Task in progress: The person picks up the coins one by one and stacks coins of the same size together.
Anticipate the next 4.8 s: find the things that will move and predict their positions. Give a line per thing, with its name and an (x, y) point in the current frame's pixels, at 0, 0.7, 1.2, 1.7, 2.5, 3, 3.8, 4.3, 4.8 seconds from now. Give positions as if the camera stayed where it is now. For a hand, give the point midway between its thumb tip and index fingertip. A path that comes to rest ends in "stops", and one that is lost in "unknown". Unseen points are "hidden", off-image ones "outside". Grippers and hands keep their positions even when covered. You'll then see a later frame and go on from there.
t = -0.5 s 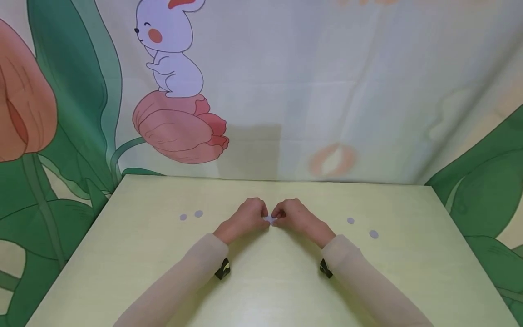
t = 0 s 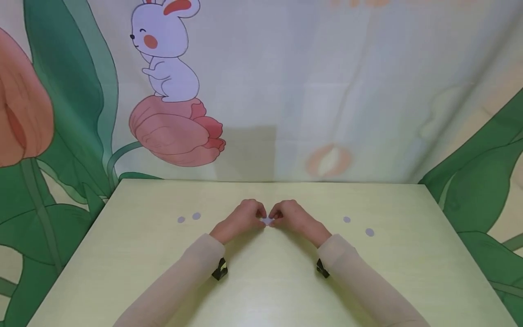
right hand: (264, 215) (264, 215) (266, 216) (266, 216) (270, 216) (269, 217) (301, 209) (334, 216) (355, 224)

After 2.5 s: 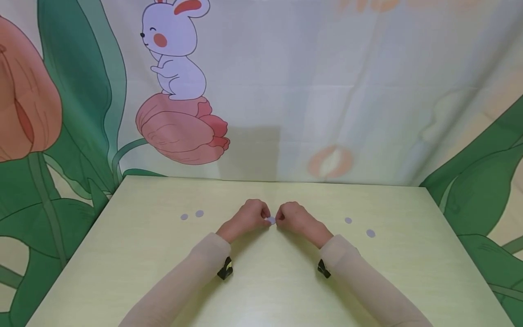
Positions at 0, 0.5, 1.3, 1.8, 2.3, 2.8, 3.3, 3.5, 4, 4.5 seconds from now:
right hand: (272, 215) (272, 216) (303, 209) (336, 216) (357, 224) (355, 227) (352, 227) stops

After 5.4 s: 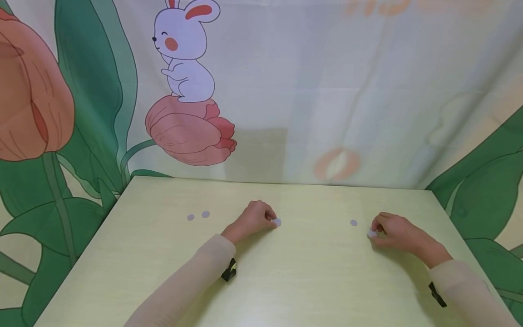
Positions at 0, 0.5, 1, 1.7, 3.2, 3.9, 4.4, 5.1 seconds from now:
medium silver coin: (372, 234) (359, 228) (342, 228) (336, 227) (313, 229) (306, 227) (300, 224) (294, 222)
right hand: (355, 227) (345, 223) (330, 222) (325, 221) (304, 222) (297, 221) (291, 217) (286, 216)

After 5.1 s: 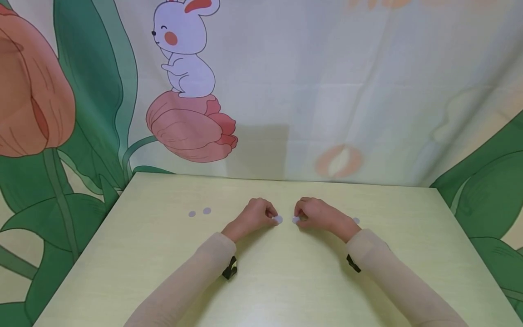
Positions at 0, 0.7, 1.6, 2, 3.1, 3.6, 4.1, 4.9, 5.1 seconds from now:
left hand: (270, 214) (270, 214) (270, 214) (270, 213) (264, 213) (247, 212) (228, 207) (205, 205) (203, 206)

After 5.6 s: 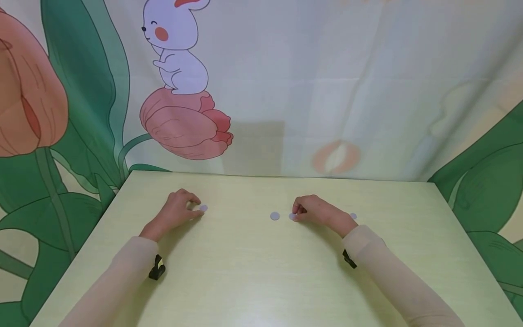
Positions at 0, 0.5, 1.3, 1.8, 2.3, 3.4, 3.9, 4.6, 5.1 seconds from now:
medium silver coin: (203, 208) (203, 208) (206, 208) (206, 207) (208, 207) (232, 206) (242, 208) (234, 213) (239, 214)
left hand: (203, 203) (204, 204) (206, 203) (207, 203) (208, 204) (231, 202) (240, 204) (232, 209) (236, 209)

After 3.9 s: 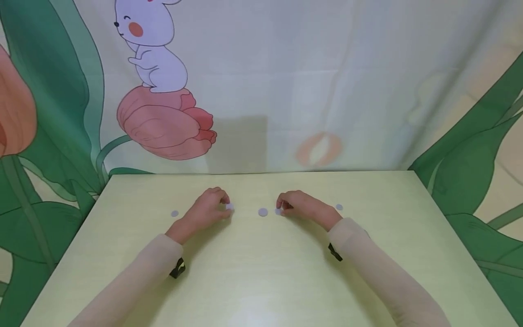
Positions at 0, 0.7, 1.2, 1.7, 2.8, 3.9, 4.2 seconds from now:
medium silver coin: (230, 207) (222, 212) (227, 213) (234, 212) (247, 211) (261, 210) (263, 210)
left hand: (227, 203) (219, 208) (223, 209) (230, 208) (242, 208) (252, 207) (255, 206)

